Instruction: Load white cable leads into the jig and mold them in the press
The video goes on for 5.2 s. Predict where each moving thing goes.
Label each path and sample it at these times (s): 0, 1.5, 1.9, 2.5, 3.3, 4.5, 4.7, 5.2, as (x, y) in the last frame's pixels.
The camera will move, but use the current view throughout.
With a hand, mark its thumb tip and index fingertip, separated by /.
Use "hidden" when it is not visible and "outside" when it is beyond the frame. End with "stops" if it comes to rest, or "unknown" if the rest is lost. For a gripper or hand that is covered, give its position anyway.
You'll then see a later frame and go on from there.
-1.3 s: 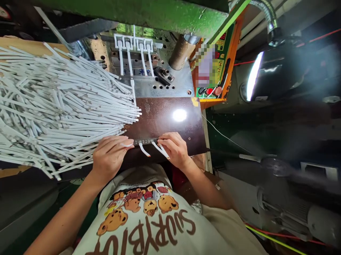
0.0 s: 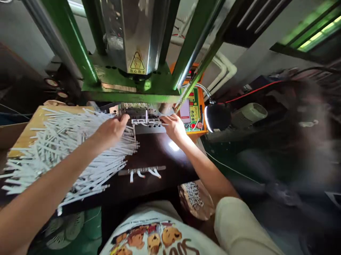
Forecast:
slotted metal jig bar: (146, 123) (146, 177) (146, 177) (146, 177) (146, 177) (146, 177) (146, 178) (153, 177)
white plastic runner: (146, 120) (148, 174) (148, 174) (148, 174) (148, 174) (148, 174) (148, 174) (189, 161)
short white cable lead: (134, 130) (138, 187) (138, 187) (138, 187) (138, 187) (138, 187) (138, 188) (135, 188)
short white cable lead: (132, 176) hidden (127, 117) stops
short white cable lead: (140, 174) hidden (133, 117) stops
short white cable lead: (152, 172) hidden (141, 116) stops
short white cable lead: (158, 174) hidden (145, 117) stops

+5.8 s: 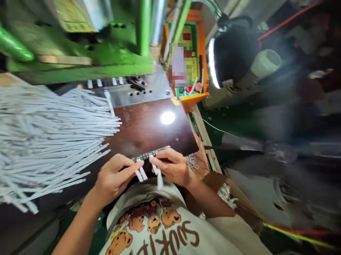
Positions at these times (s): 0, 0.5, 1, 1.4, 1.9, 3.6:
slotted metal jig bar: (148, 154) (133, 162) (133, 162) (133, 162) (134, 158) (134, 160)
short white cable lead: (139, 174) (132, 133) (134, 141) stops
short white cable lead: (143, 173) (135, 132) (138, 142) stops
short white cable lead: (155, 169) (149, 121) stops
short white cable lead: (160, 178) (153, 118) (150, 110) stops
short white cable lead: hidden hidden hidden (43, 175) (122, 180) (138, 174)
short white cable lead: hidden hidden hidden hidden (161, 166) (154, 176)
left hand: (130, 171)/(142, 164) (130, 135)/(127, 138) (88, 141)/(90, 143) (54, 143)/(52, 130) (126, 170)/(131, 164) unknown
right hand: (158, 163)/(152, 160) (149, 117)/(156, 124) (114, 120)/(114, 122) (113, 121)/(111, 121) (146, 157)/(144, 159) (159, 156)/(157, 157)

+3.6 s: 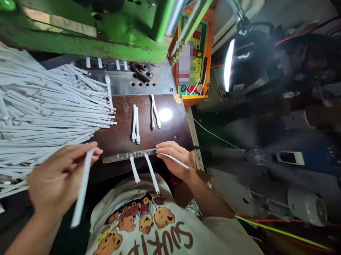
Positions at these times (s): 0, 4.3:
slotted metal jig bar: (133, 155) (91, 27)
right hand: (158, 153)/(156, 153) (101, 40)/(96, 42)

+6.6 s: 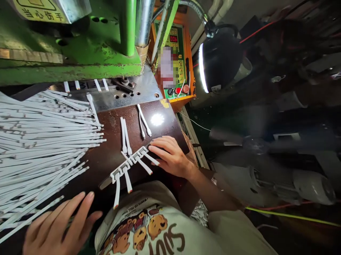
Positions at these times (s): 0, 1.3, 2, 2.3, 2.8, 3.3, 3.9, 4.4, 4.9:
slotted metal jig bar: (128, 164) (138, 165) (126, 172) (126, 172) (126, 172) (129, 168) (126, 167) (120, 174) (120, 174)
short white cable lead: (117, 193) (126, 196) hidden hidden hidden hidden hidden hidden hidden
short white cable lead: (128, 181) (134, 188) hidden hidden hidden hidden hidden hidden hidden
short white cable lead: (145, 166) (152, 179) (140, 125) hidden hidden hidden hidden hidden hidden
short white cable lead: (152, 159) (160, 175) (145, 124) hidden hidden hidden hidden hidden hidden
short white cable lead: hidden hidden hidden hidden (20, 230) (120, 185) (132, 187) stops
short white cable lead: hidden hidden hidden hidden hidden (148, 168) (147, 178) stops
right hand: (152, 162)/(148, 150) (169, 160)/(165, 154) (141, 120)/(142, 116) (97, 130)/(98, 133) (100, 132)/(99, 134) (139, 169)/(136, 171) (141, 162)/(134, 168) (113, 132)/(112, 133) (106, 138)/(103, 139)

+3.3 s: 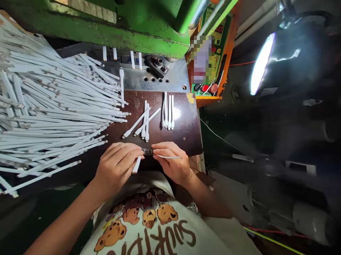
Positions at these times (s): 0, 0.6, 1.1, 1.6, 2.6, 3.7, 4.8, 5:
slotted metal jig bar: (148, 152) (147, 150) (141, 155) (141, 155) (146, 151) (145, 151) (119, 61) (119, 55)
slotted metal jig bar: hidden hidden hidden hidden (124, 18) (142, 47) (139, 147) (139, 147)
white plastic runner: hidden hidden hidden hidden (119, 8) (142, 42) (142, 144) (142, 144)
short white cable lead: (115, 54) (115, 54) (115, 54) (115, 54) (115, 54) (129, 59) (137, 162) (137, 162)
short white cable lead: (133, 59) (133, 59) (133, 59) (133, 59) (133, 59) (152, 72) (159, 166) (159, 166)
short white cable lead: (104, 53) (104, 53) (104, 53) (104, 53) (104, 53) (116, 56) (125, 167) (125, 167)
short white cable lead: (141, 61) (141, 61) (141, 61) (141, 61) (141, 61) (163, 73) (168, 163) (168, 163)
short white cable lead: (137, 165) (150, 170) (150, 170) (150, 170) (149, 168) (144, 162) (112, 83) (112, 75)
short white cable lead: (168, 157) (166, 166) (166, 164) (166, 164) (161, 165) (156, 160) (134, 86) (134, 82)
short white cable lead: hidden hidden hidden (69, 193) (134, 173) (134, 164) (95, 77) (96, 72)
short white cable lead: hidden hidden hidden hidden (170, 164) (163, 157) (147, 89) (146, 84)
left hand: (136, 157)/(143, 155) (132, 153)/(144, 150) (104, 114)/(106, 111) (106, 155)/(113, 151) (124, 158)/(134, 153) (98, 37)/(112, 31) (86, 54)/(92, 54) unknown
right hand: (155, 156)/(152, 156) (159, 149)/(150, 153) (138, 113)/(135, 113) (131, 117)/(126, 117) (162, 149)/(157, 149) (172, 63)/(163, 53) (148, 75)/(140, 60) unknown

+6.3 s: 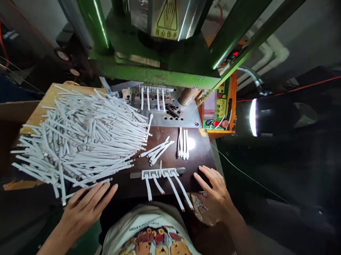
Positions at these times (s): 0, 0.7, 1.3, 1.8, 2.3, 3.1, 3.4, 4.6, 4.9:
slotted metal jig bar: (158, 173) (158, 173) (158, 173) (158, 173) (158, 175) (168, 179) (167, 181) (162, 185) (162, 185)
short white cable lead: (158, 185) (158, 185) (158, 185) (158, 185) (160, 188) (169, 193) (168, 192) hidden hidden
short white cable lead: (176, 193) (176, 193) (176, 193) (176, 193) (178, 195) (185, 201) (190, 204) hidden hidden
short white cable lead: (149, 188) (149, 188) (149, 188) (149, 188) (149, 192) (157, 194) (162, 196) hidden hidden
short white cable lead: (184, 192) (184, 192) (184, 192) (184, 192) (186, 194) (194, 204) (192, 205) hidden hidden
left hand: (107, 198)/(117, 189) (102, 188)/(116, 185) (101, 187)/(115, 185) (111, 196)/(119, 179) (135, 177)/(147, 168) (145, 190)/(159, 181) (155, 186)/(165, 186) (129, 149)/(131, 151) (126, 144)/(126, 143)
right hand: (199, 186)/(194, 175) (204, 181)/(192, 170) (203, 181)/(191, 171) (203, 182)/(192, 171) (179, 174)/(171, 175) (241, 191)/(236, 181) (181, 190)/(176, 188) (154, 133)/(152, 132) (163, 132)/(162, 133)

